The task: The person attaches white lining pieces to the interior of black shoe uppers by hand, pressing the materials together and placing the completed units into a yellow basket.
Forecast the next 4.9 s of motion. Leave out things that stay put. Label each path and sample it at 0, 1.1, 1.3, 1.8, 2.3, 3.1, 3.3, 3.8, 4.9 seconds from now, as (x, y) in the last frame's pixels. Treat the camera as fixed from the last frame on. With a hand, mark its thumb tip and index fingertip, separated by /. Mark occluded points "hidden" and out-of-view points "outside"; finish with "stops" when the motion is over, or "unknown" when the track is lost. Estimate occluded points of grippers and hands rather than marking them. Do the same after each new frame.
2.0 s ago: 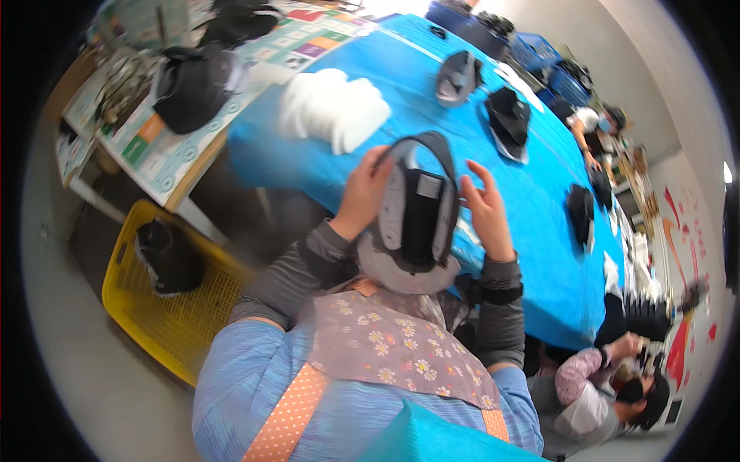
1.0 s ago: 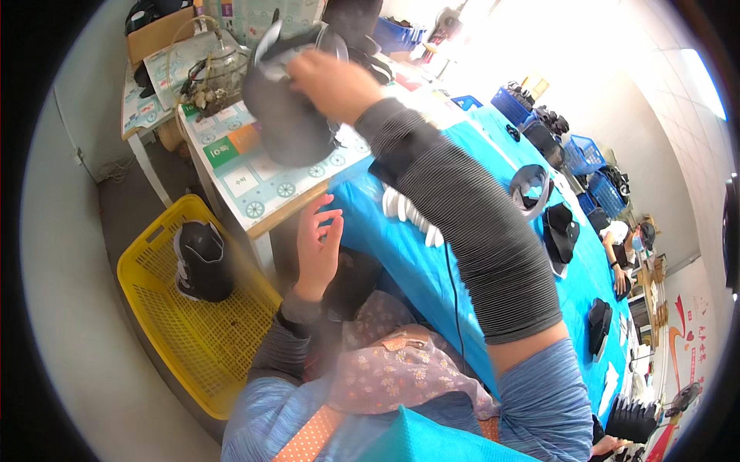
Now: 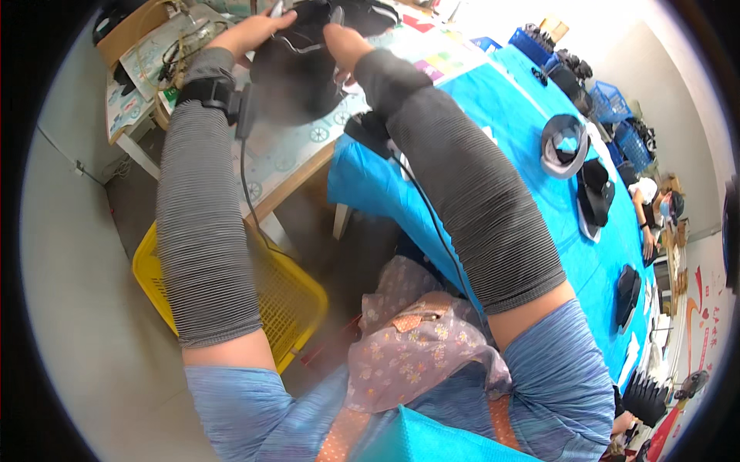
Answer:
black cap with grey brim: (296, 49) (287, 62) (309, 52) stops
white curved lining piece: hidden hidden hidden (467, 158) (471, 163) (521, 237) (528, 239) (540, 267) (566, 317)
left hand: (293, 16)/(275, 11) (260, 30)/(257, 39) (246, 20)/(251, 32) (455, 172)/(455, 151) (452, 200)/(460, 174) (507, 232)/(512, 204) (517, 241)/(522, 207) (544, 277)/(559, 259) (557, 166)/(551, 157)
right hand: (311, 41)/(317, 42) (348, 162)/(347, 141) (456, 212)/(452, 197) (461, 194)/(486, 154) (482, 183)/(498, 163) (543, 272)/(533, 272) (538, 273)/(530, 273) (532, 272)/(532, 261) (560, 328)/(566, 321)

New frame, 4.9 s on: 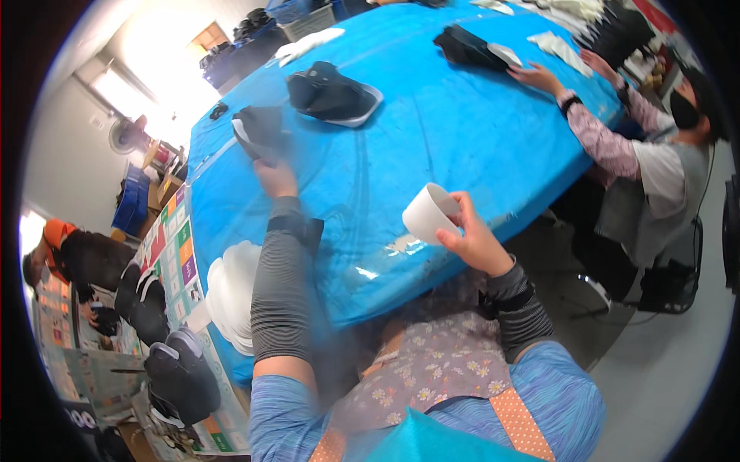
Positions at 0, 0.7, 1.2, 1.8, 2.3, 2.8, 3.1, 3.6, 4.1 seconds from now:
black cap with grey brim: (261, 133) (379, 210) (372, 205) (408, 223) (427, 231) (423, 248) (416, 265) stops
white curved lining piece: (429, 214) (482, 194) (471, 187) (486, 214) (481, 214) (408, 224) (386, 248) (370, 261) (370, 261)
left hand: (278, 155)/(270, 159) (398, 275)/(400, 265) (392, 266)/(386, 258) (450, 303)/(456, 300) (336, 184)/(333, 163) (366, 203)/(371, 172) (351, 243)/(356, 203) (349, 258)/(350, 216) (344, 259)/(348, 217)
right hand: (438, 231)/(443, 201) (490, 210)/(485, 182) (480, 198)/(474, 183) (495, 234)/(492, 196) (473, 236)/(497, 193) (416, 269)/(439, 213) (399, 283)/(419, 231) (390, 287)/(399, 241) (389, 286)/(396, 242)

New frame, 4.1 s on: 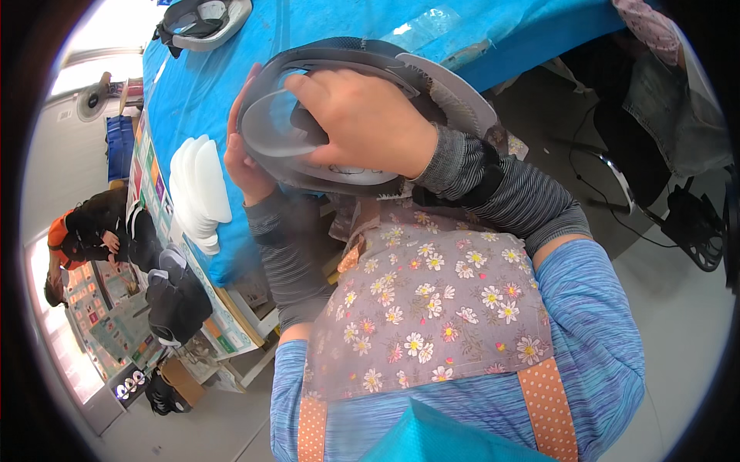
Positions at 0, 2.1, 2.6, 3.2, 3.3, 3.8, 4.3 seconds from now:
black cap with grey brim: (347, 119) (368, 119) (363, 112) (356, 111) (359, 110) (361, 110) (325, 145)
white curved lining piece: (273, 124) (282, 138) (269, 127) (261, 126) (257, 124) (259, 122) hidden
left hand: (231, 133)/(251, 77) (259, 111)/(242, 121) (239, 111)/(246, 112) (203, 148)/(247, 89) (197, 149)/(246, 85) (196, 149)/(243, 88) (202, 149)/(247, 92)
right hand: (305, 149)/(297, 91) (300, 164)/(290, 103) (312, 171)/(300, 158) (314, 167)/(286, 161) (310, 171)/(282, 163) (315, 183)/(282, 166) (299, 109)/(278, 102)

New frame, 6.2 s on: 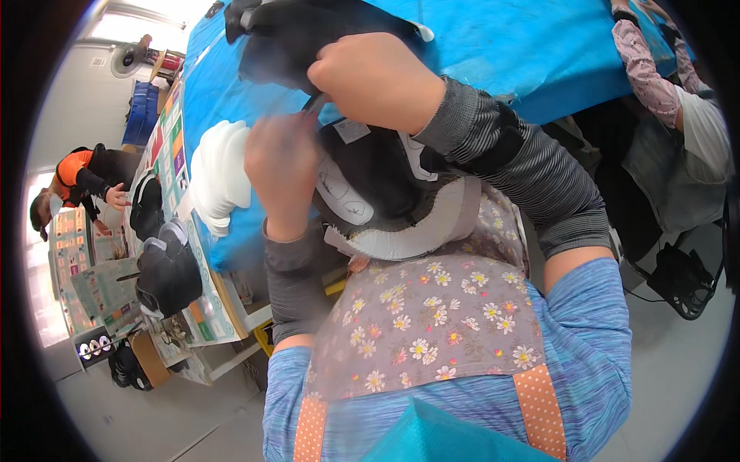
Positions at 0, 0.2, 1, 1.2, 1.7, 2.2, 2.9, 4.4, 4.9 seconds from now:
black cap with grey brim: (382, 176) (386, 173) (380, 169) (380, 167) (380, 167) (381, 161) (382, 164) (365, 161) (369, 162)
left hand: (309, 119)/(296, 120) (306, 128)/(294, 130) (302, 135)/(292, 133) (302, 131)/(292, 129) (305, 130)/(300, 127) (309, 131)/(304, 128) (309, 139)/(301, 138) (297, 132)/(297, 146) (330, 131)/(311, 103)
right hand: (336, 89)/(337, 86) (336, 87)/(338, 80) (344, 77)/(348, 74) (360, 74)/(359, 71) (351, 86)/(351, 82) (386, 79)/(394, 73) (401, 83)/(407, 78) (352, 109)/(386, 100) (377, 102)/(368, 73)

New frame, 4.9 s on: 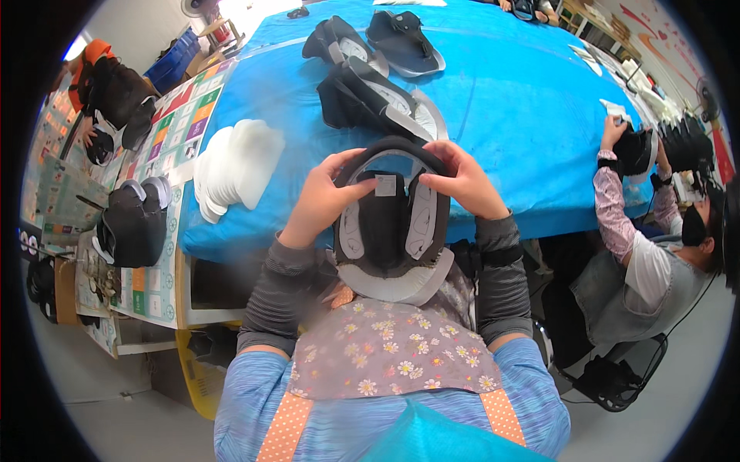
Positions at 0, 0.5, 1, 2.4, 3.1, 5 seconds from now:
black cap with grey brim: (390, 219) (390, 217) (390, 217) (331, 197) (163, 213) (136, 197)
left hand: (373, 182)/(365, 151) (361, 166)/(357, 150) (363, 166)/(361, 150) (293, 182)/(279, 152) (144, 238)/(105, 258) (101, 209)/(105, 210)
right hand: (420, 178)/(420, 152) (423, 174)/(431, 155) (426, 170)/(431, 152) (364, 193)/(369, 156) (184, 198)/(170, 180) (119, 191)/(121, 187)

